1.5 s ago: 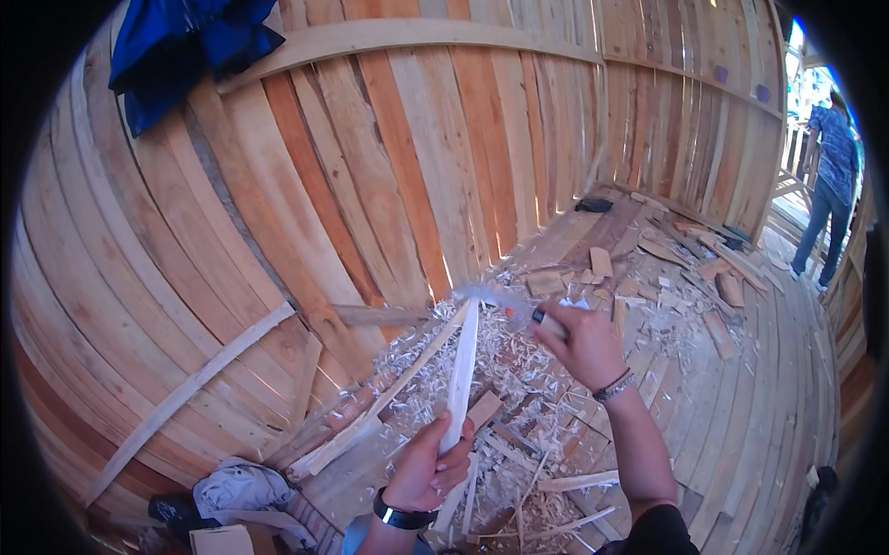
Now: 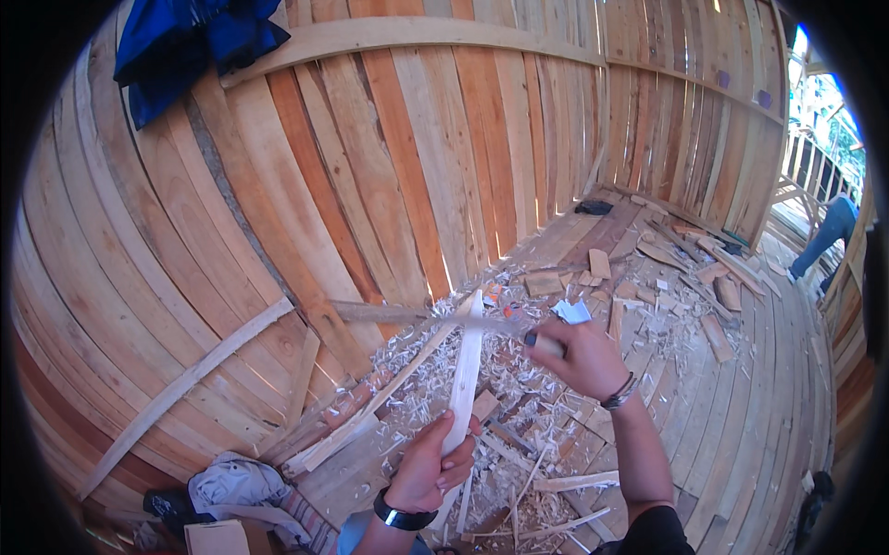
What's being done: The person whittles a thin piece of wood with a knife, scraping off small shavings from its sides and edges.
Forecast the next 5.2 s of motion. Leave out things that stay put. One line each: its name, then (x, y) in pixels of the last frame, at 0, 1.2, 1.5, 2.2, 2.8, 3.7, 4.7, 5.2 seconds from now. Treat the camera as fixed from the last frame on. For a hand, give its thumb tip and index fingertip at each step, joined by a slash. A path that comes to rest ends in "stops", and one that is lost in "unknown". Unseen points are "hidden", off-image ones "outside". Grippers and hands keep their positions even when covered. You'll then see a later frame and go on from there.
thin pale tapered wood piece: (463, 394) (462, 394) (457, 396) (438, 394) (431, 389) (447, 381) stops
curved knife with wooden handle: (508, 330) (519, 319) (515, 324) (495, 322) (471, 333) (503, 325) (511, 315) (511, 316)
left hand: (447, 411)/(477, 430) (459, 419)/(464, 407) (455, 419)/(459, 412) (437, 418)/(440, 433) (431, 413)/(443, 407) (445, 410)/(462, 412) (448, 410)/(461, 427) (448, 412)/(459, 430)
right hand: (531, 348)/(540, 338) (527, 345)/(538, 334) (522, 350)/(532, 343) (506, 358)/(516, 347) (491, 367)/(500, 352) (519, 352)/(531, 340) (522, 354)/(531, 340) (518, 360)/(525, 347)

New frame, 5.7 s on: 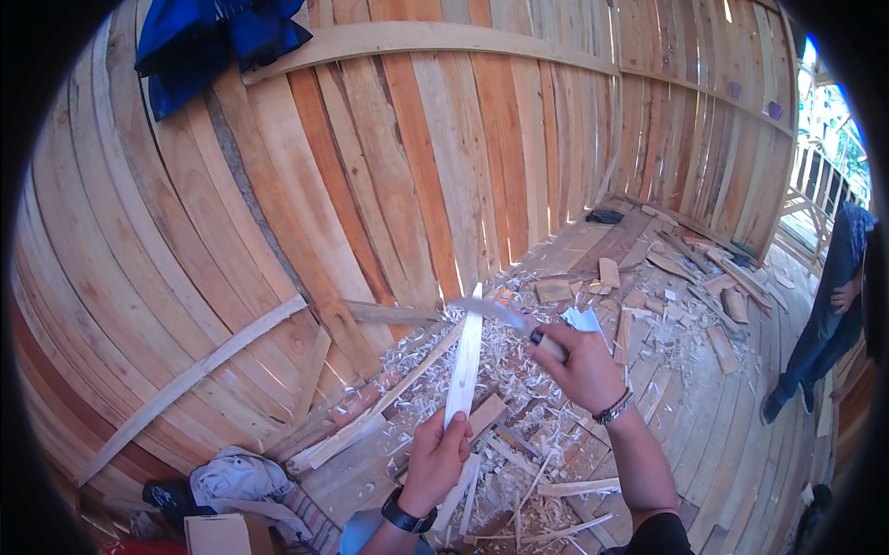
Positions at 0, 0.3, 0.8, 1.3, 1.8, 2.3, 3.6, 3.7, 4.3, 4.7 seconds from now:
thin pale tapered wood piece: (461, 386) (462, 388) (463, 389) (464, 389) (468, 393) (467, 392) (457, 386) (456, 388) (482, 403) (496, 398)
curved knife with wooden handle: (520, 323) (503, 342) (507, 335) (535, 314) (523, 327) (508, 346) (512, 332) (494, 373) (566, 280) (563, 279)
right hand: (530, 356)/(539, 340) (525, 359)/(535, 342) (531, 347)/(540, 333) (548, 341)/(549, 330) (535, 355)/(541, 338) (531, 361)/(535, 345) (522, 376)/(529, 357) (523, 374)/(528, 354) (543, 324)/(548, 329) (549, 321)/(554, 323)

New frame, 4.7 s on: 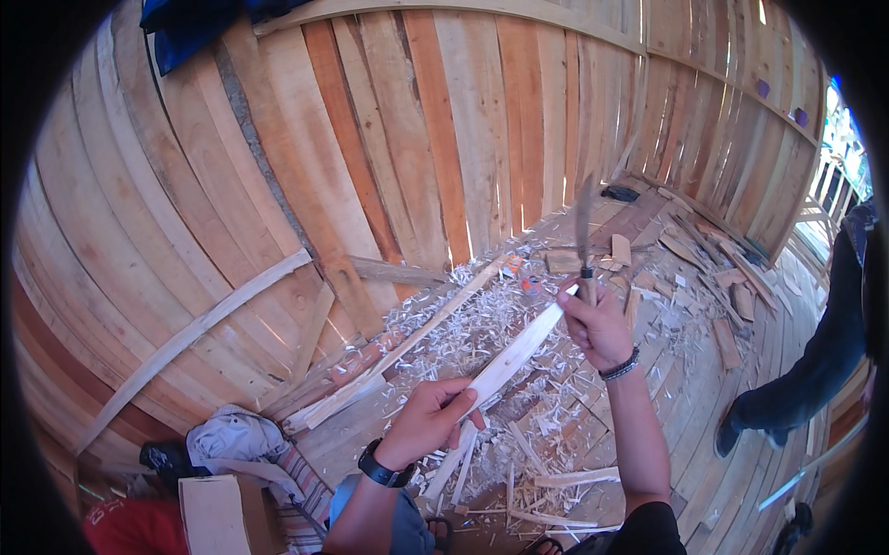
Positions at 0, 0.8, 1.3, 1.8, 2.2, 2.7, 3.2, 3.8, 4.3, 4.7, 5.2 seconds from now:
thin pale tapered wood piece: (503, 366) (540, 301) (534, 314) (540, 316) (553, 316) (512, 378) (458, 360) (453, 365) (456, 367) stops
curved knife with wooden handle: (582, 247) (671, 242) (666, 243) (665, 241) (673, 244) (579, 253) (492, 310) (471, 337) (484, 319) (467, 340) (485, 330)
left hand: (472, 394)/(486, 393) (426, 362)/(412, 337) (433, 368)/(427, 351) (437, 372)/(431, 356) (445, 375)/(446, 365) (493, 408)/(505, 401) (461, 378)/(464, 364) (460, 381)/(459, 363) stops
right hand: (564, 290)/(569, 292) (627, 260)/(632, 269) (624, 264)/(628, 265) (625, 262)/(627, 270) (635, 258)/(637, 269) (547, 304)/(555, 304) (527, 357)/(506, 308) (512, 363)/(487, 318) (519, 357)/(493, 313) (515, 365)/(488, 319) (519, 361)/(494, 322)

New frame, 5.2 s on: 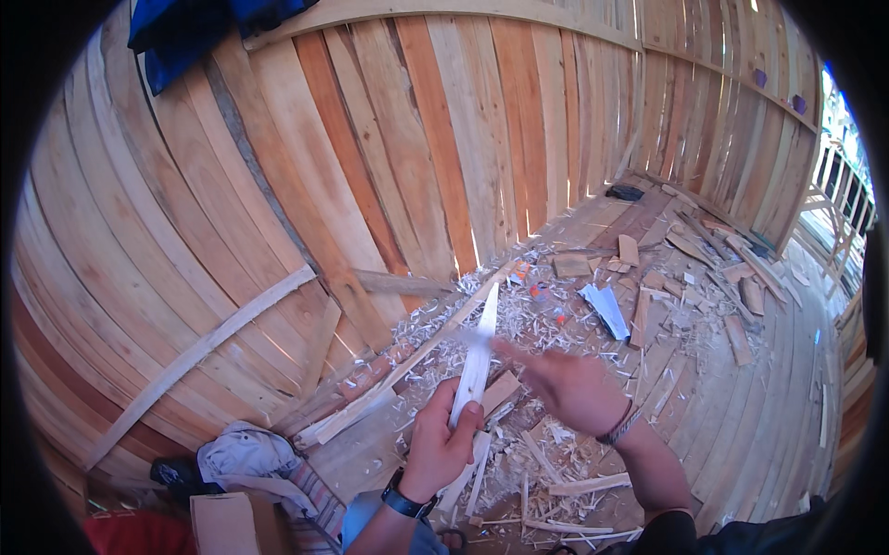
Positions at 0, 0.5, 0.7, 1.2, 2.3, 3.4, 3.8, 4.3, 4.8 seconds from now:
curved knife with wooden handle: (495, 345) (505, 329) (503, 327) (502, 326) (508, 327) (505, 326) (506, 333) (508, 325) (516, 321)
right hand: (531, 375)/(504, 337) (531, 375)/(507, 333) (530, 379)/(501, 338) (530, 380)/(502, 340) (533, 369)/(510, 326) (535, 368)/(511, 328) (530, 374)/(506, 335) (539, 360)/(519, 319) (540, 361)/(521, 315)

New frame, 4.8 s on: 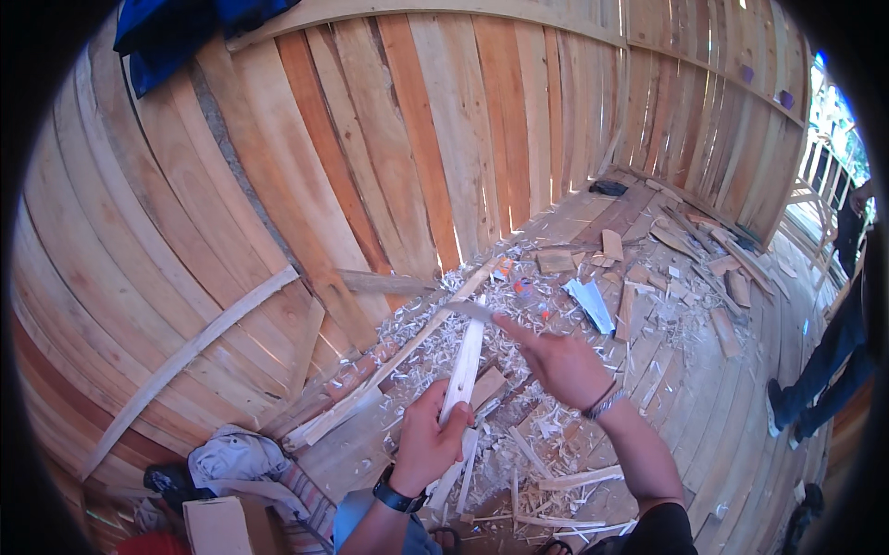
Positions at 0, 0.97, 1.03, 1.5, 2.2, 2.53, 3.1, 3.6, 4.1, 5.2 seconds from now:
thin pale tapered wood piece: (460, 386) (461, 389) (457, 390) (443, 381) (542, 426) (534, 430) (527, 435) (540, 444) (551, 446) (616, 409)
curved knife with wooden handle: (499, 319) (492, 340) (487, 343) (478, 341) (577, 394) (594, 367) (557, 407) (575, 404) (624, 387) (685, 373)
left hand: (464, 404)/(468, 392) (463, 406)/(466, 392) (462, 406)/(466, 392) (447, 409)/(451, 401) (537, 444)/(544, 432) (528, 446)/(534, 437) (524, 450)/(531, 442) (533, 460)/(541, 447) (542, 466)/(550, 454) (539, 459)/(540, 458)
right hand: (523, 359)/(503, 313) (521, 365)/(498, 326) (522, 361)/(498, 322) (514, 365)/(481, 329) (587, 427)/(578, 385) (596, 416)/(590, 372) (585, 438)/(577, 394) (607, 429)/(600, 385) (627, 420)/(632, 379) (654, 386)/(660, 399)

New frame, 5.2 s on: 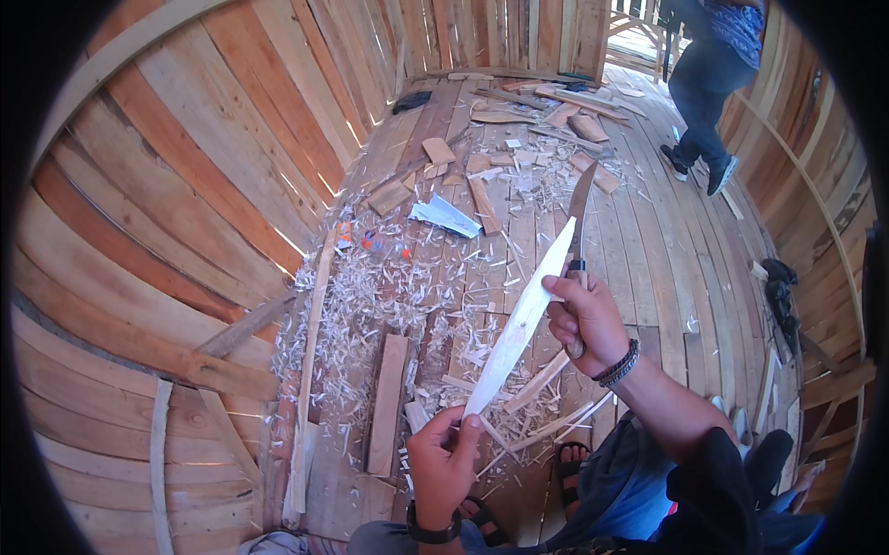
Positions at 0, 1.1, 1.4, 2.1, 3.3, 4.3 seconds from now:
thin pale tapered wood piece: (520, 325) (491, 315) (470, 335) (419, 419) (439, 410) (454, 413)
curved knife with wooden handle: (575, 247) (519, 287) (496, 310) (518, 290) (485, 322) (492, 329)
left hand: (476, 418)/(477, 412) (482, 413)/(490, 400) (454, 408)/(451, 383) (427, 416)/(418, 393) (447, 418)/(462, 414) (462, 427)/(476, 424)
right hand: (547, 280)/(563, 287) (497, 347)/(506, 332) (489, 376)/(493, 356) (497, 343)/(522, 323) (499, 349)/(507, 343) (508, 349)/(515, 342)

